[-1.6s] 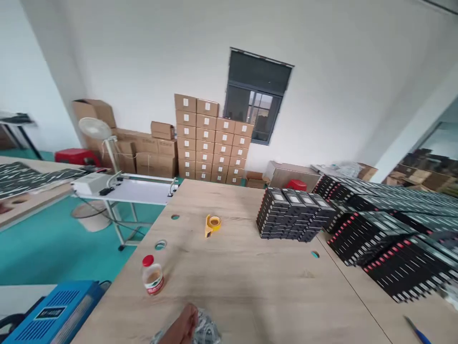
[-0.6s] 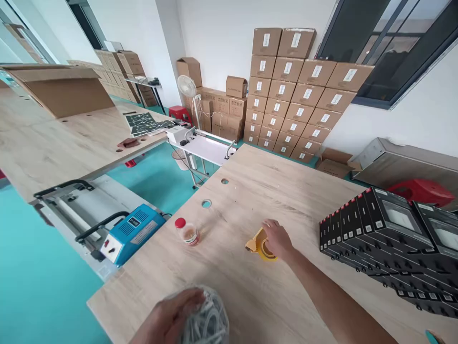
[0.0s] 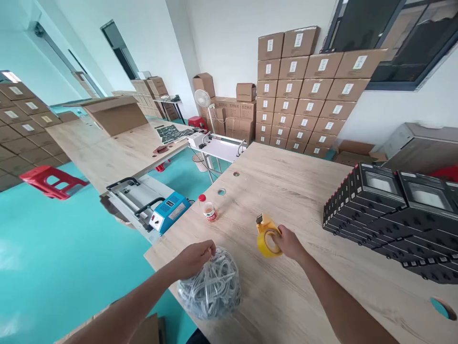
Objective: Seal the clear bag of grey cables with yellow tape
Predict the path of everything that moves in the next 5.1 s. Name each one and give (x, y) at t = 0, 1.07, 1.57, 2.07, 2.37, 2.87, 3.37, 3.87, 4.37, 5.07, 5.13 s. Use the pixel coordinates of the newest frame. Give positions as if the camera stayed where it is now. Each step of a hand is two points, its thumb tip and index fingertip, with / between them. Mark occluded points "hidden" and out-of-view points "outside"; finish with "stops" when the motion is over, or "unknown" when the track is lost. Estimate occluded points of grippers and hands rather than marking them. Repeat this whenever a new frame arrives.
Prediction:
yellow tape dispenser with roll: (268, 238) (212, 284) (205, 309) (192, 309) (188, 298) (194, 282) (188, 276) (193, 278) (199, 280) (233, 314) (239, 310)
clear bag of grey cables: (211, 285) (197, 288) (195, 283) (196, 275) (196, 271) (200, 269) (197, 266) (200, 266) (202, 271) (239, 262) (241, 260)
left hand: (210, 249)/(212, 256) (217, 252)/(216, 256) (207, 258)/(210, 257) (206, 257)/(216, 254) (208, 255)/(213, 259) (215, 251)/(225, 251) (206, 251)/(212, 257) (209, 261)/(209, 258) (227, 248)/(218, 253) (246, 256)/(234, 258) (245, 252)/(239, 250)
right hand: (274, 235)/(276, 237) (247, 278)/(241, 272) (240, 308)/(236, 273) (227, 319)/(234, 279) (225, 313)/(234, 278) (232, 309)/(240, 273) (224, 308)/(233, 274) (227, 306)/(236, 274) (235, 310)/(248, 275) (254, 319)/(268, 286) (256, 315)/(269, 283)

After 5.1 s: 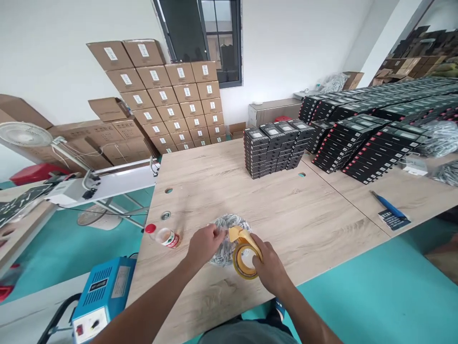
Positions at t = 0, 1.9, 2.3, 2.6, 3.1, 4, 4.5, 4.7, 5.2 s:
yellow tape dispenser with roll: (245, 253) (264, 262) (265, 262) (259, 256) (258, 287) (266, 278) (267, 286) (268, 294) (275, 272)
clear bag of grey cables: (226, 241) (247, 247) (244, 248) (239, 247) (250, 244) (247, 247) (257, 244) (260, 247) (253, 246)
left hand: (225, 232)/(220, 237) (242, 226)/(239, 237) (246, 240)/(248, 239) (243, 235)/(246, 235) (245, 229)/(245, 231) (243, 232)/(235, 231) (245, 237)/(241, 244) (239, 244)/(248, 234) (249, 238)/(241, 239)
right hand: (258, 256)/(252, 234) (269, 271)/(270, 246) (273, 260)/(270, 246) (271, 260)/(267, 239) (266, 297)/(262, 265) (278, 286)/(272, 253) (276, 301)/(271, 264) (282, 310)/(271, 269) (286, 284)/(279, 254)

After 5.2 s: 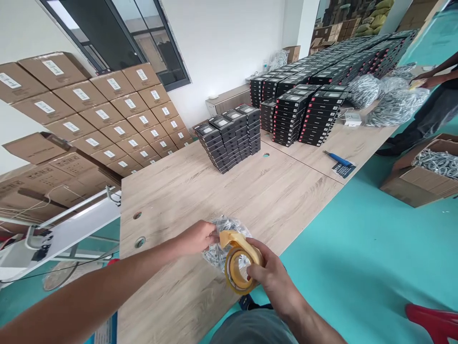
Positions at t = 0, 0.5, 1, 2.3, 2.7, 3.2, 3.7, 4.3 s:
yellow tape dispenser with roll: (241, 263) (228, 245) (246, 244) (233, 277) (261, 301) (252, 271) (239, 250) (242, 249)
clear bag of grey cables: (225, 245) (226, 236) (231, 228) (228, 249) (232, 253) (235, 253) (221, 248) (221, 247)
left hand: (219, 238)/(212, 243) (198, 227)/(199, 226) (224, 222)/(227, 217) (214, 233)/(210, 250) (221, 264)/(230, 257) (235, 235)/(225, 241) (219, 227)/(220, 234) (225, 228)/(225, 230)
right hand: (249, 270)/(246, 243) (235, 248)/(228, 219) (255, 251)/(251, 230) (241, 279)/(241, 251) (268, 301)/(266, 270) (257, 276)/(264, 248) (247, 251)/(248, 231) (249, 254)/(251, 235)

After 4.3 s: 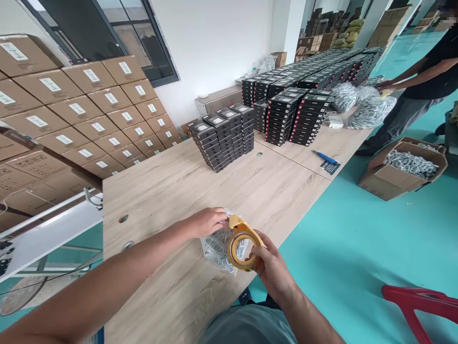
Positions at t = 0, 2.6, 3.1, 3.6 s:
yellow tape dispenser with roll: (244, 245) (225, 255) (231, 279) (264, 209)
clear bag of grey cables: (222, 245) (231, 230) stops
left hand: (224, 225)/(225, 227) (226, 225)/(216, 222) (236, 217)/(223, 216) (219, 235)/(221, 226)
right hand: (252, 248)/(251, 231) (234, 253)/(226, 238) (246, 277)/(236, 255) (270, 208)/(269, 205)

